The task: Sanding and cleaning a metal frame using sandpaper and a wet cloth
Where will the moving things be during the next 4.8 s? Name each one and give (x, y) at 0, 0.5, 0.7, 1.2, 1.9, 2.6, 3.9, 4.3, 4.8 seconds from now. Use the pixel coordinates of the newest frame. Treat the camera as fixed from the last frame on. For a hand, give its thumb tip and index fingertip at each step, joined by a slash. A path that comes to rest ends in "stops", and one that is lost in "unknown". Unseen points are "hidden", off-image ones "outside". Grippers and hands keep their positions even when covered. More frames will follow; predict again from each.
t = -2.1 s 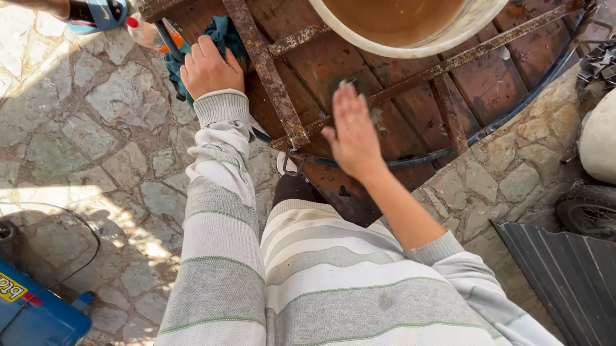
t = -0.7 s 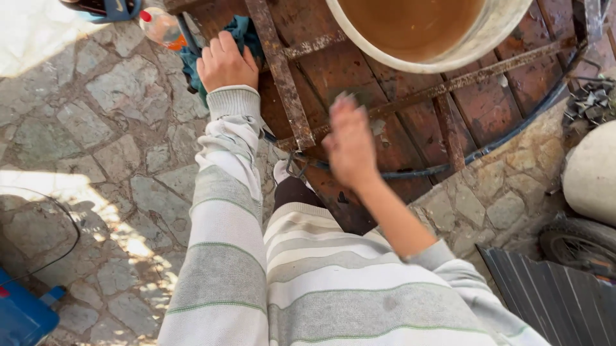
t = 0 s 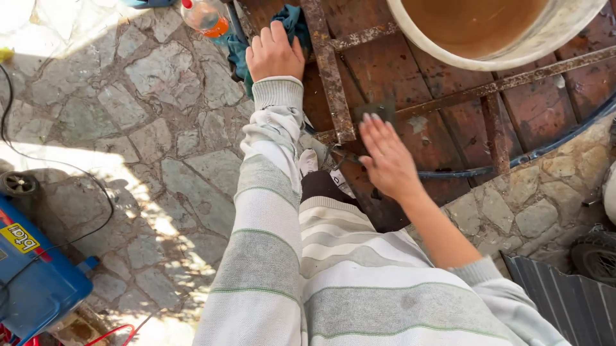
dark sandpaper piece: (374, 117) (379, 97) (406, 95) (379, 114) (376, 105) (432, 81) (423, 104) (468, 94) (489, 81)
right hand: (361, 155)/(362, 125) (362, 135)/(366, 102) (385, 132)/(392, 99) (358, 154)/(365, 119) (351, 145)/(364, 108) (396, 114)/(419, 77) (385, 141)/(408, 108) (425, 123)/(448, 90) (442, 91)/(472, 69)

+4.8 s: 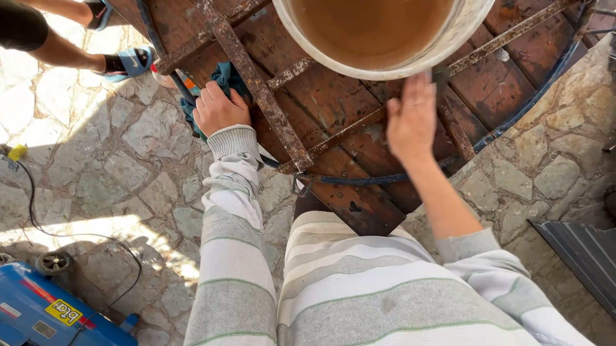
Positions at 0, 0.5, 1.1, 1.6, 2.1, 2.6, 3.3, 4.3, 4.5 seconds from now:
dark sandpaper piece: (430, 80) (331, 136) (382, 102) (402, 95) (336, 128) (413, 96) (438, 84) (417, 81) (420, 81)
right hand: (390, 99)/(411, 73) (314, 180)/(316, 145) (355, 136)/(365, 104) (379, 123)/(390, 96) (320, 170)/(322, 137) (382, 127)/(396, 95) (408, 99)/(435, 76) (375, 107)/(399, 79) (380, 103)/(402, 78)

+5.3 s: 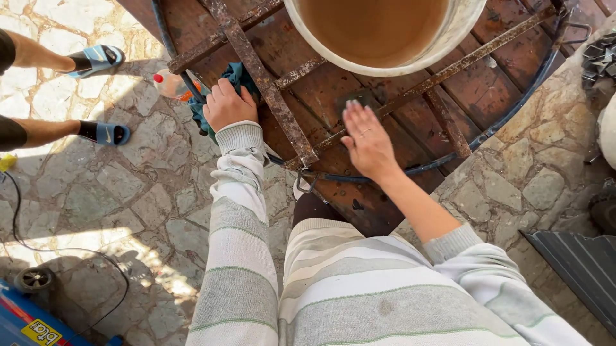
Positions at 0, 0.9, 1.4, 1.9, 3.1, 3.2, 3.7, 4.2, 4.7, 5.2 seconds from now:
dark sandpaper piece: (355, 104) (326, 116) (331, 124) (323, 130) (325, 125) (331, 134) (355, 97) (339, 126) (401, 84) (357, 97)
right hand: (341, 143)/(343, 110) (325, 149)/(321, 122) (332, 169)/(326, 136) (324, 178)/(318, 146) (324, 171)/(320, 136) (336, 177)/(325, 147) (347, 130)/(349, 103) (332, 165)/(334, 134) (375, 115)/(390, 85) (329, 131)/(342, 99)

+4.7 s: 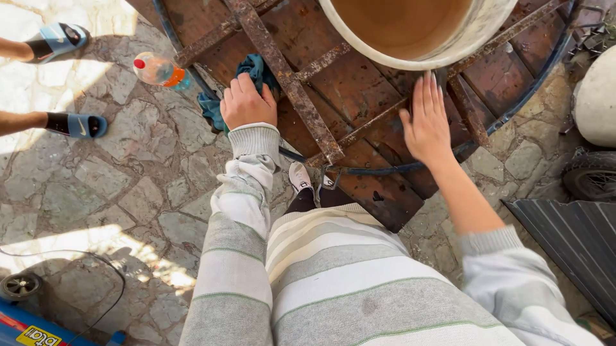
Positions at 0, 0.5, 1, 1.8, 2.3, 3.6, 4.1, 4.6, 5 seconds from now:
dark sandpaper piece: (429, 79) (383, 92) (420, 93) (454, 68) (394, 90) (444, 61) (449, 77) (444, 68) (402, 87)
left hand: (263, 87)/(245, 78) (260, 89)/(242, 82) (257, 85)/(241, 79) (252, 81)/(240, 78) (252, 82)/(241, 81) (249, 82)/(240, 83) (251, 83)/(242, 85) (254, 82)/(245, 84) (256, 85)/(244, 85)
right hand: (400, 111)/(418, 79) (354, 129)/(366, 95) (387, 125)/(405, 93) (417, 96)/(441, 68) (366, 133)/(378, 97) (411, 71)/(434, 47) (409, 107)/(437, 77) (403, 81)/(438, 56) (368, 124)/(386, 89)

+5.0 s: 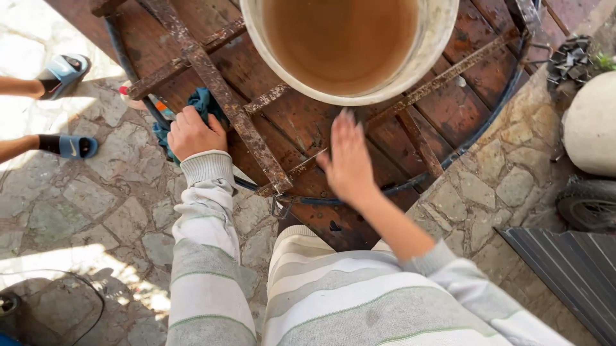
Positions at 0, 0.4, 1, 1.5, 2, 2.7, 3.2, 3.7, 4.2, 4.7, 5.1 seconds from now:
dark sandpaper piece: (349, 120) (347, 129) (343, 118) (396, 115) (356, 114) (407, 109) (432, 126) (422, 127) (436, 135) (417, 109) (400, 98)
right hand: (316, 155)/(336, 121) (317, 169)/(333, 132) (308, 156)/(330, 123) (348, 145)/(382, 113) (307, 150)/(345, 106) (344, 134)/(394, 103) (384, 117)/(440, 103) (362, 142)/(418, 115) (387, 135)/(436, 110) (396, 108)/(420, 96) (369, 106)/(386, 87)

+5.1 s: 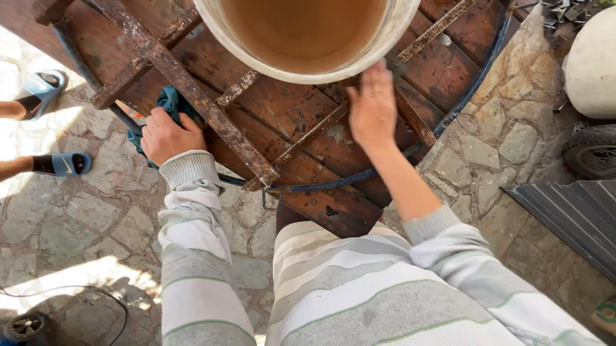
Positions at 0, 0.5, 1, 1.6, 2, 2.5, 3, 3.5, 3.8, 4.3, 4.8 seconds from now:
dark sandpaper piece: (383, 74) (400, 114) (416, 100) (432, 126) (410, 106) (417, 135) (425, 111) (427, 136) (423, 135) (442, 130) (425, 119)
left hand: (181, 114)/(167, 120) (179, 116)/(166, 116) (177, 116)/(165, 118) (182, 118)/(164, 118) (175, 117)/(161, 121) (169, 117)/(159, 116) (174, 120)/(165, 116) (173, 120)/(171, 120) (172, 120)/(174, 122) (171, 120)/(174, 120) (176, 123)/(173, 121)
right hand: (351, 86)/(367, 64) (377, 133)/(391, 108) (386, 112)/(406, 89) (400, 139)/(422, 118) (378, 111)/(402, 87) (384, 149)/(408, 126) (393, 111)/(420, 96) (394, 137)/(422, 120) (392, 135)/(419, 121) (420, 123)/(445, 113) (416, 111)/(409, 121)

